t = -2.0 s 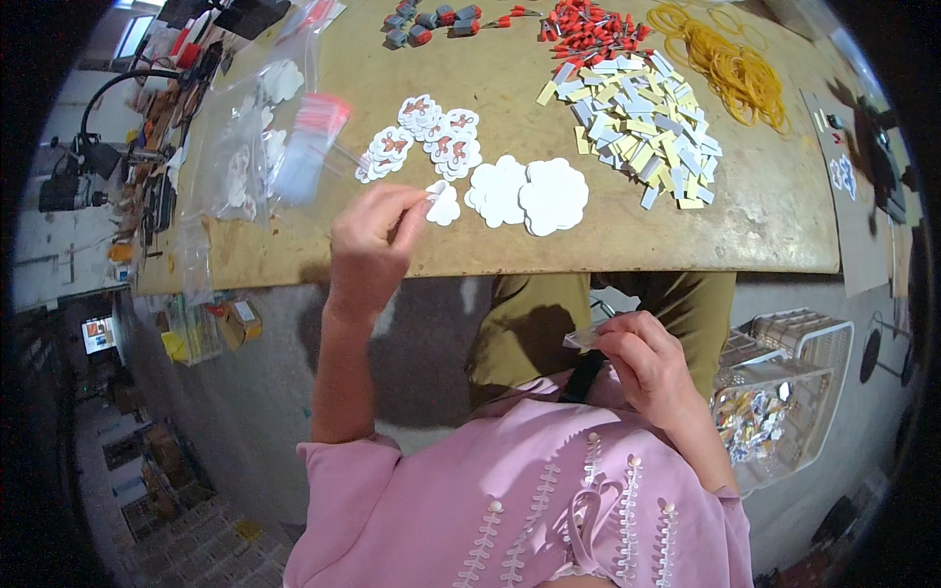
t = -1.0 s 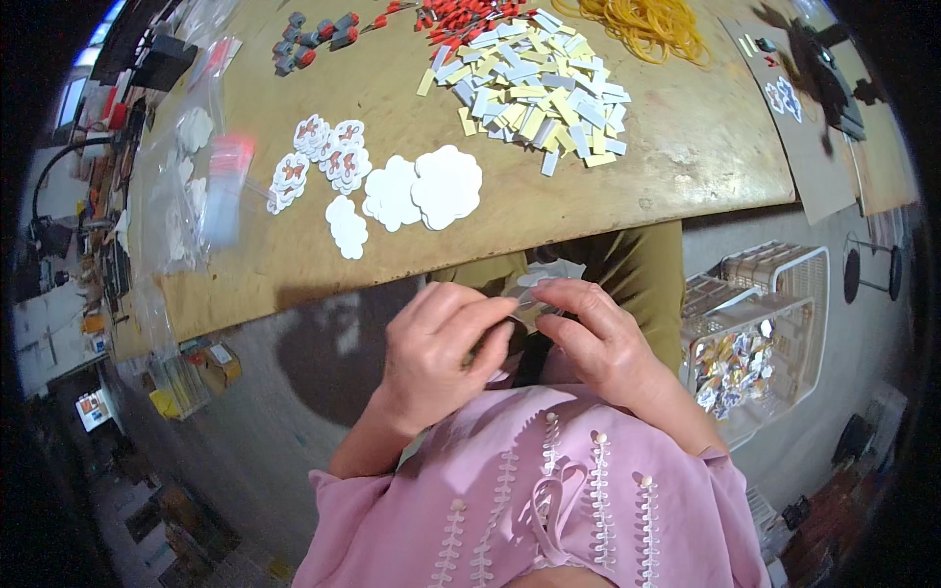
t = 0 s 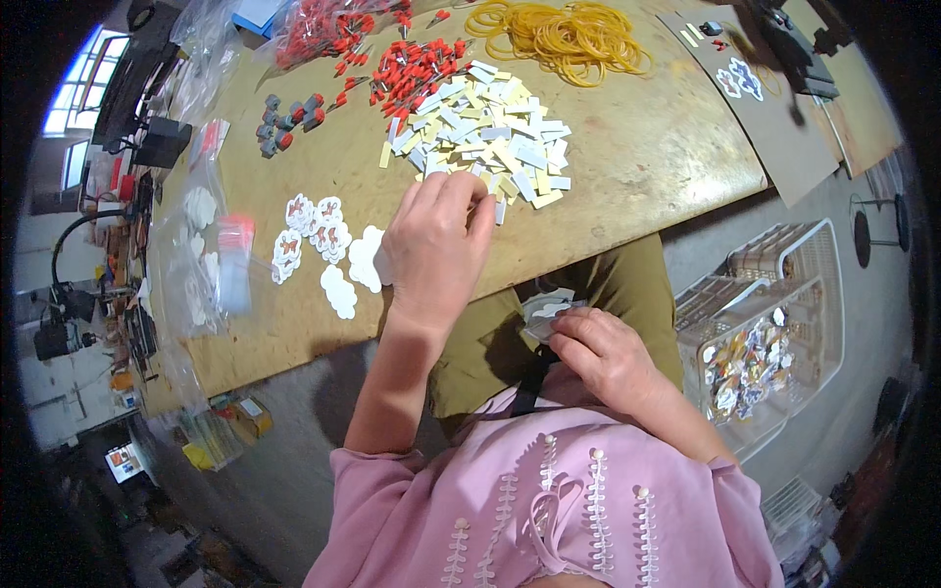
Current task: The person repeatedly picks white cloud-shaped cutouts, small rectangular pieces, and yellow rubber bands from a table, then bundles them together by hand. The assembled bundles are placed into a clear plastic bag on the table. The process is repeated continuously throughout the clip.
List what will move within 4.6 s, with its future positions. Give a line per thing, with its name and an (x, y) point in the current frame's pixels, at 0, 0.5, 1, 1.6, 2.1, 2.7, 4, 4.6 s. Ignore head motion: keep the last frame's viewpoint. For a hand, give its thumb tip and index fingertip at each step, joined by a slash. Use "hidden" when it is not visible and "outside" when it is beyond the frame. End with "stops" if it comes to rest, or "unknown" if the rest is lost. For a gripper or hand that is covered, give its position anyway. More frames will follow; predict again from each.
small yellow and white rectangular strips: hidden (468, 202) (479, 233) hidden hidden hidden hidden hidden
gray and red block: (313, 118) (313, 118) (313, 118) (313, 118) (313, 118) (495, 311) (570, 316) hidden
left hand: (487, 202)/(473, 186) (467, 210)/(464, 196) (477, 254)/(469, 241) (522, 360)/(526, 338) (364, 177)/(364, 156) (497, 327)/(503, 300) (532, 324)/(557, 309) (566, 79)/(577, 69)

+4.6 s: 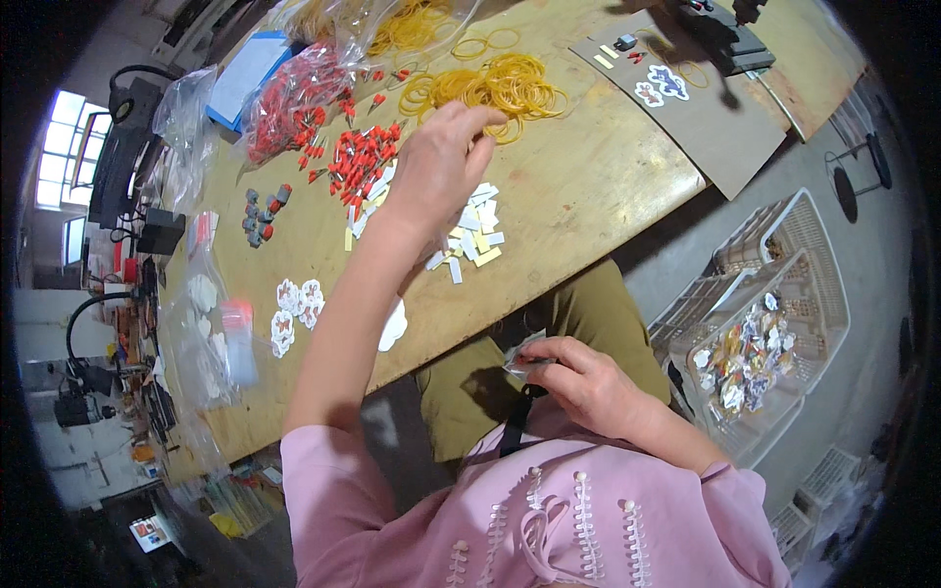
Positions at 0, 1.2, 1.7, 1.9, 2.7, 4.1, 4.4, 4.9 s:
small clear zip bag: (523, 356) (526, 356) (521, 359) (522, 358) hidden hidden (510, 381) (500, 375)
bunch of yellow rubber bands: (501, 126) (531, 249) (518, 297) (513, 305) (539, 356) (515, 376) (508, 377) (498, 378)
left hand: (488, 141)/(498, 128) (506, 249)/(517, 250) (491, 293)/(508, 294) (486, 303)/(502, 300) (518, 371)/(516, 355) (501, 421)/(500, 383) (506, 416)/(491, 395) (500, 389)/(492, 365)
right hand: (546, 388)/(534, 374) (550, 387)/(541, 373) (543, 392)/(532, 379) (544, 389)/(533, 377) (537, 390)/(529, 379) (520, 405)/(512, 392) (523, 400)/(514, 391) (531, 381)/(519, 374)

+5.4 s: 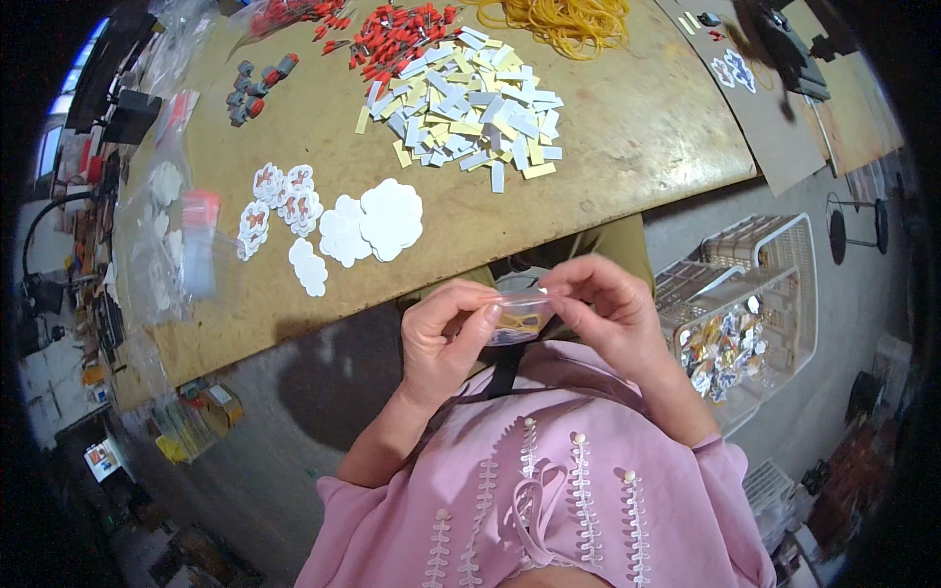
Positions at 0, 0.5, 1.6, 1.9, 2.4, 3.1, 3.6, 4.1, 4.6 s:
small clear zip bag: (520, 313) (509, 311) (523, 310) (533, 319) (752, 311) hidden hidden hidden hidden
gray and red block: hidden hidden (527, 279) (547, 294) hidden hidden hidden hidden hidden
bunch of yellow rubber bands: (519, 319) hidden (521, 318) (531, 340) hidden hidden hidden hidden hidden
small clear zip bag: hidden hidden hidden hidden hidden (203, 263) (476, 335) (512, 334) (510, 319)
left hand: (492, 310)/(502, 307) (516, 309)/(515, 301) (506, 304)/(506, 271) (524, 322)/(518, 285) (261, 277)/(256, 271) (235, 274)/(229, 280) (440, 340)/(430, 341) (520, 351)/(505, 327) (494, 320)/(491, 312)
right hand: (545, 310)/(541, 295) (541, 299)/(538, 293) (569, 342)/(564, 328) (555, 313)/(548, 286) (758, 320)/(759, 318) (625, 280)/(615, 271) (496, 331)/(500, 341) (508, 334)/(517, 346) (510, 321)/(519, 342)

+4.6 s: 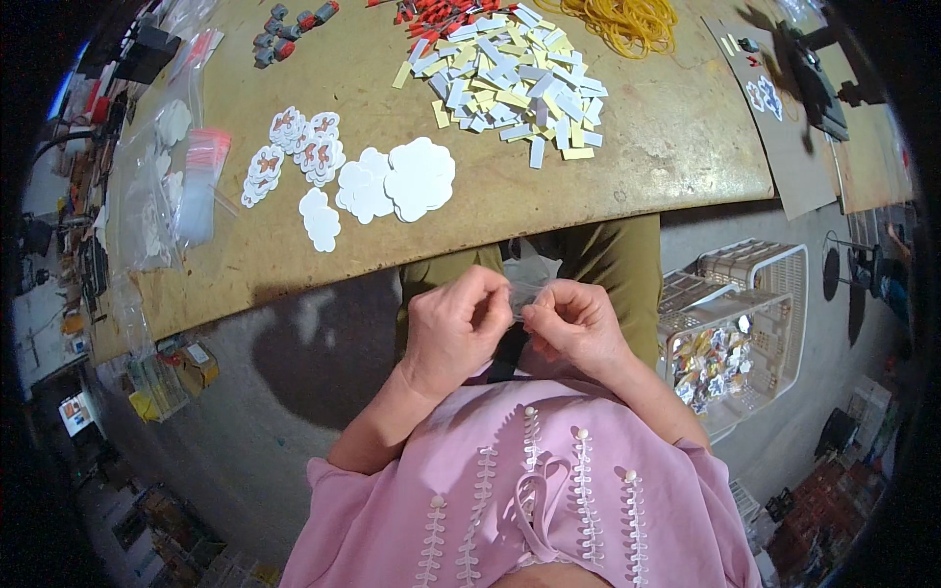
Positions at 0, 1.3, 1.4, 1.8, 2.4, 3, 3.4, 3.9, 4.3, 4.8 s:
small clear zip bag: (522, 300) (505, 316) (502, 313) (516, 281) (511, 313) (515, 315) (501, 327) (505, 323) (506, 359) (504, 385)
large white cloud cutout: (421, 173) (426, 173) (428, 170) (437, 198) (508, 313) (514, 314) (502, 324) (506, 325) (507, 359) (503, 385)
left hand: (505, 300)/(504, 291) (404, 211)/(401, 188) (402, 208)/(402, 187) (403, 224)/(405, 210) (482, 326)/(480, 320) (494, 326)/(494, 313) (491, 341)/(475, 325) (492, 341)/(487, 327) (495, 367)/(492, 356) (495, 386)/(500, 378)
right hand: (522, 302)/(528, 325) (539, 337)/(520, 323) (536, 332)/(518, 318) (546, 309)/(527, 292) (526, 345)/(508, 325) (532, 343)/(509, 326) (531, 349)/(515, 336) (533, 361)/(529, 343) (530, 376)/(524, 364) (532, 394)/(523, 386)

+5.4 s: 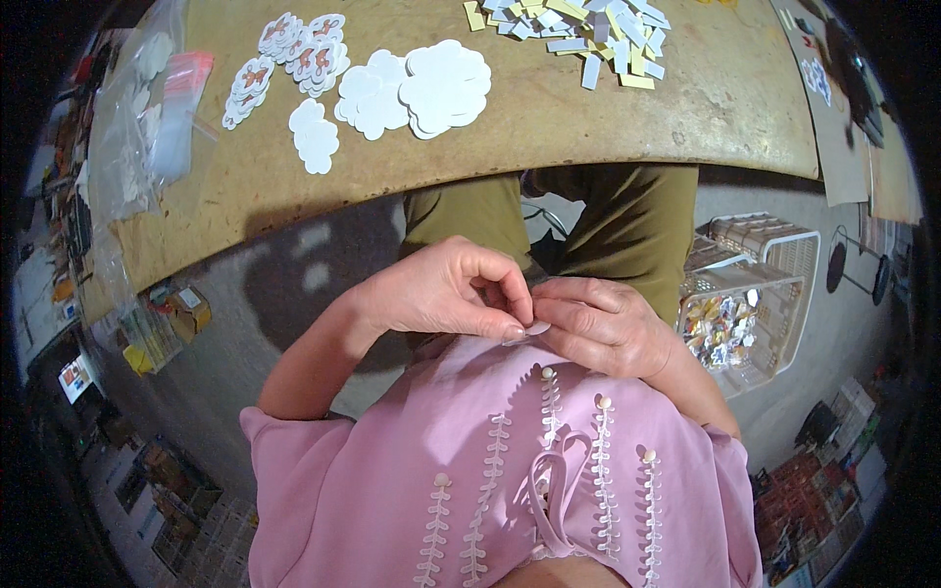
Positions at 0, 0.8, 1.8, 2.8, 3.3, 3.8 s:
small clear zip bag: (529, 331) (538, 283) (547, 260) (537, 264) (570, 236) (585, 242)
small white cloud cutout: (318, 154) (318, 154) (340, 171) hidden hidden hidden
left hand: (511, 334)/(520, 325) (452, 251)/(445, 231) (338, 199)/(325, 186) (516, 280)/(524, 265) (584, 131)/(609, 97) (549, 30)/(557, 18)
right hand: (554, 343)/(547, 330) (564, 313)/(550, 292) (574, 301)/(564, 274) (561, 299)/(555, 269) (591, 292)/(582, 266) (599, 283)/(595, 257)

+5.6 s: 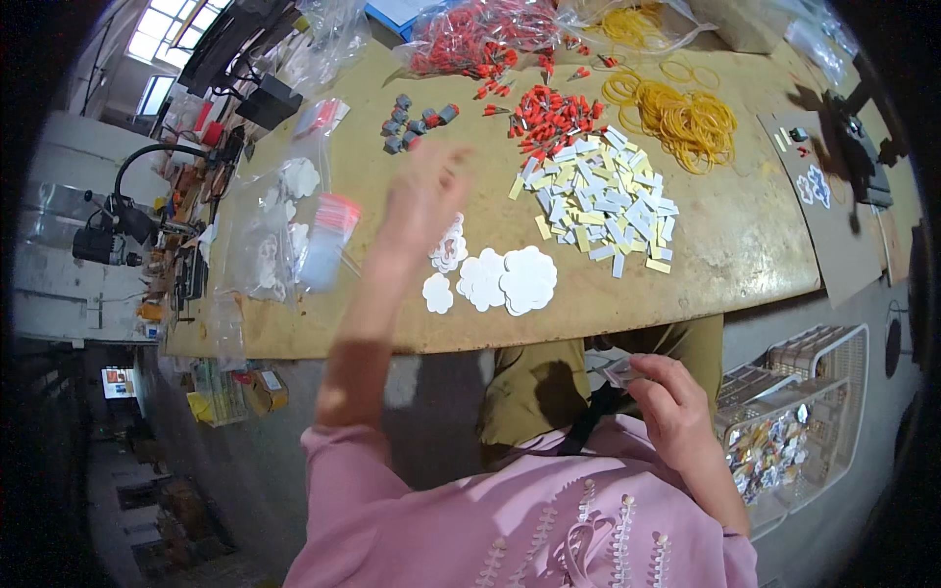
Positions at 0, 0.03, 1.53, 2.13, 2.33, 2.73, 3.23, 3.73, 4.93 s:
small clear zip bag: (617, 372) (619, 372) (633, 365) (646, 359) (638, 369) (650, 367) (645, 367) (634, 369) (630, 370)
gray and red block: (412, 141) (416, 145) (627, 364) (623, 353) (624, 363) (630, 367) (626, 367) (620, 371) hidden
bunch of yellow rubber bands: hidden hidden hidden hidden hidden (695, 142) (671, 121) (671, 163) (637, 353)
left hand: (479, 189)/(475, 173) (450, 153)/(443, 136) (485, 133)/(487, 125) (616, 289)/(631, 273) (647, 223)/(653, 215) (681, 142)/(694, 137) (684, 91)/(680, 89) (661, 134)/(666, 140) (625, 361)/(629, 357)
right hand: (635, 401)/(635, 385) (636, 401)/(637, 386) (648, 400)/(646, 380) (652, 398)/(654, 378) (653, 402)/(656, 384) (659, 405)/(666, 384) (643, 417)/(662, 384) (642, 409)/(647, 389) (639, 403)/(639, 391)

